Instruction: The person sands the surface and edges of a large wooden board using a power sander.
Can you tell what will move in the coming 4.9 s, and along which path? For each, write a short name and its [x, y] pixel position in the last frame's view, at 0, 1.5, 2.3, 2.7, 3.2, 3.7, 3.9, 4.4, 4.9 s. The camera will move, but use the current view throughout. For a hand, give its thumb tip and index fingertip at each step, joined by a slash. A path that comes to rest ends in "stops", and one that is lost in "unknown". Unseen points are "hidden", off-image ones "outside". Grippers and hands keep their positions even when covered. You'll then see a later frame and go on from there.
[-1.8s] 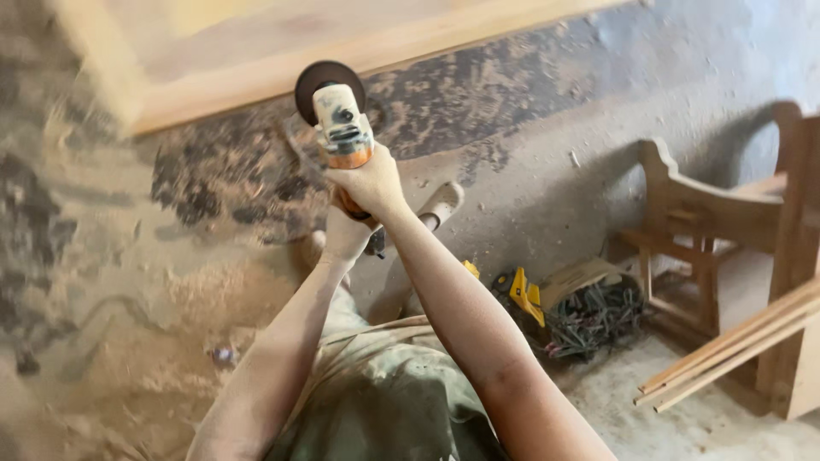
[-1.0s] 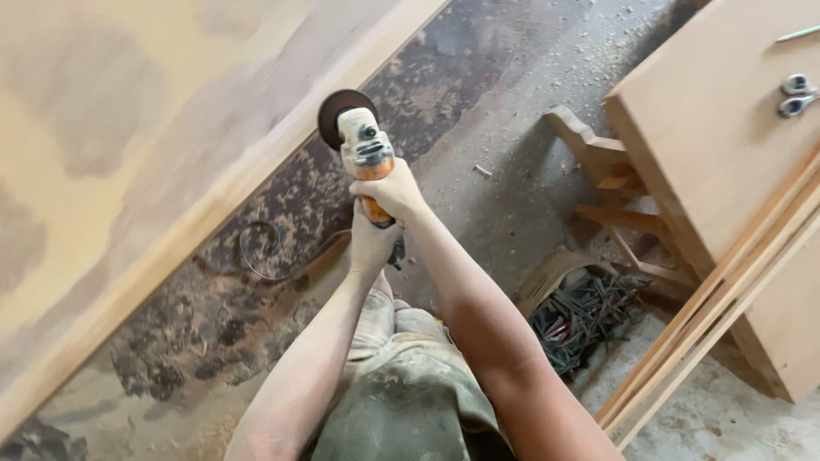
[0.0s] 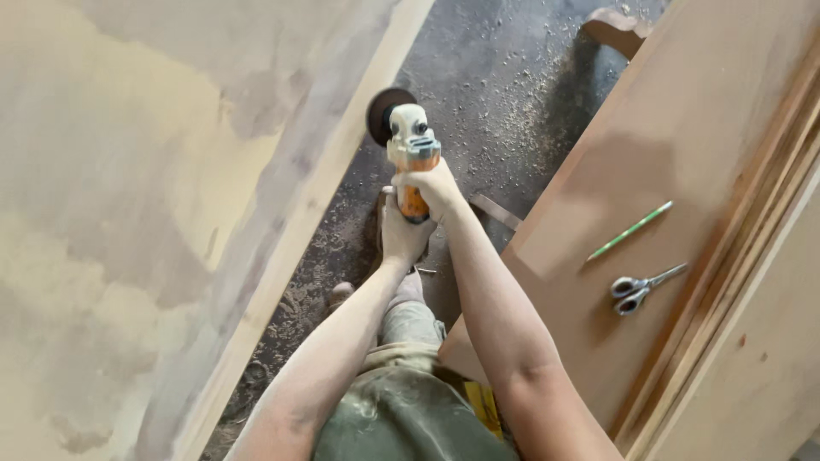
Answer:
orange and black disc sander: [413, 156] outside outside outside outside [433, 116] [413, 153] [368, 233] [317, 338]
left hand: [440, 214]/[402, 192] outside [510, 38]/[481, 28] [517, 9]/[490, 0] [500, 61]/[474, 51] [446, 184]/[415, 170] [430, 215]/[391, 189] [385, 300]/[358, 284] [339, 396]/[315, 374]
right hand: [398, 180]/[400, 154] outside outside outside outside/[480, 1] [422, 126]/[418, 126] [403, 163]/[400, 163] [358, 247]/[356, 246] [310, 347]/[309, 343]

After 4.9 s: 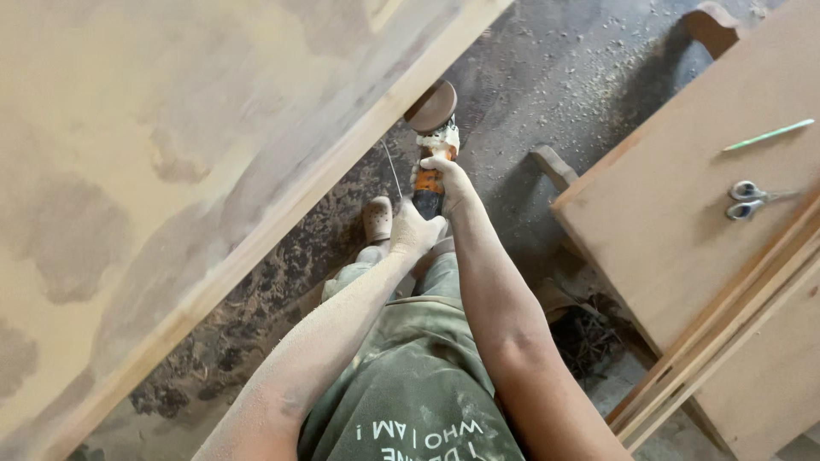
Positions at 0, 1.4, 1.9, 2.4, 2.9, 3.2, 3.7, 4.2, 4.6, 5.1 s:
orange and black disc sander: [436, 155] [198, 423] [197, 457] [218, 444] [200, 400] [209, 371] [165, 425] outside outside outside
left hand: [441, 218]/[414, 198] outside/[202, 458] outside outside outside outside outside outside outside outside
right hand: [425, 162]/[420, 163] [196, 430]/[197, 428] [186, 460]/[187, 455] [197, 458]/[206, 445] [181, 404]/[189, 392] [189, 377]/[204, 360] [144, 433]/[157, 418] outside outside outside

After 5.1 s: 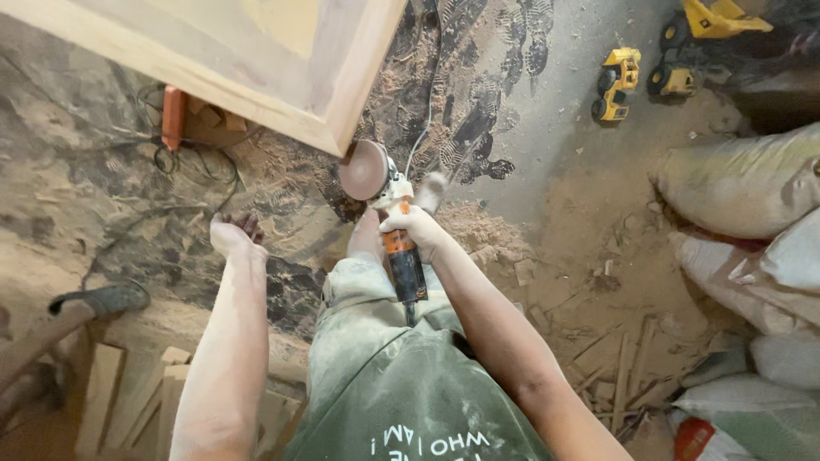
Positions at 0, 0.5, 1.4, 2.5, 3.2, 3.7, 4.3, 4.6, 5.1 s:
orange and black disc sander: [395, 223] [462, 212] [527, 198] [537, 34] [507, 60] outside outside outside outside
large wooden board: [250, 49] [250, 49] [250, 49] outside outside outside outside stops
left hand: [217, 213]/[228, 212] [444, 267]/[442, 263] [489, 253]/[479, 273] outside/[149, 3] outside outside [51, 176]/[44, 201] [21, 242]/[50, 254] outside
right hand: [383, 226]/[382, 219] [451, 212]/[448, 207] [527, 187]/[522, 175] outside [526, 25]/[526, 27] outside outside outside outside

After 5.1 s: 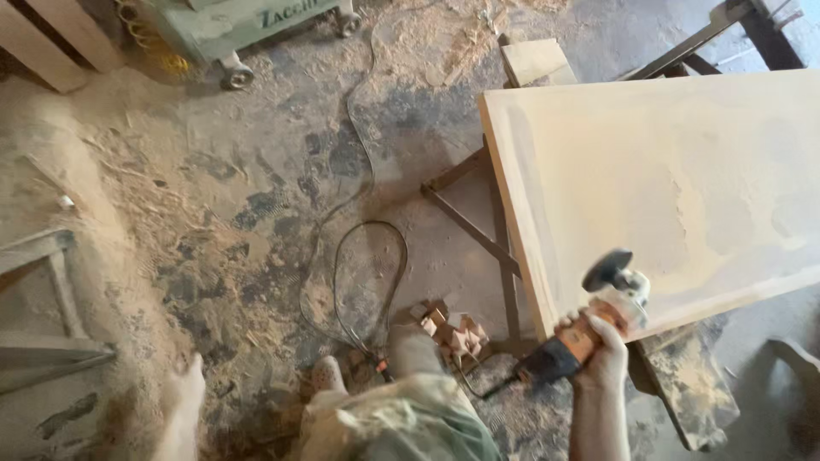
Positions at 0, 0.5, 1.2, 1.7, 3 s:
orange and black disc sander: [587, 330] [484, 117] outside outside outside
left hand: [203, 347]/[191, 359] [276, 143]/[268, 145] outside outside outside
right hand: [591, 311]/[594, 292] [484, 109]/[490, 108] outside outside outside

